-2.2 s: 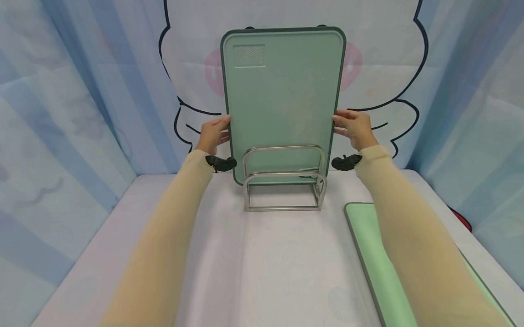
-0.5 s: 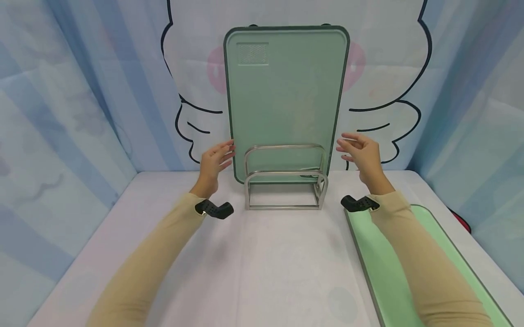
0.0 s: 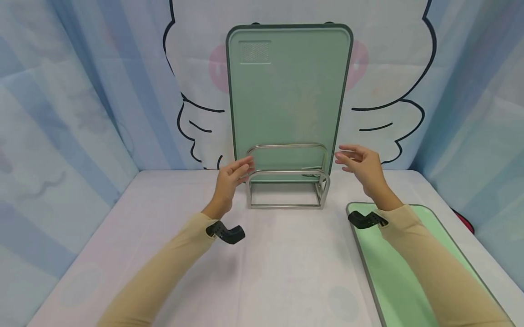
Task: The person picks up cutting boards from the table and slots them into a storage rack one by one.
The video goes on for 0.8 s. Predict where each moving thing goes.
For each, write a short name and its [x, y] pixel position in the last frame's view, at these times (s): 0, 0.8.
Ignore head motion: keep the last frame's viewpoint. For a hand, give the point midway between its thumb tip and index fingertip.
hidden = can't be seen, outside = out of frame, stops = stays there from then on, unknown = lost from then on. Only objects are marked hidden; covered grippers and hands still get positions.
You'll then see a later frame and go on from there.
left hand: [252, 161] [298, 190]
right hand: [339, 151] [364, 171]

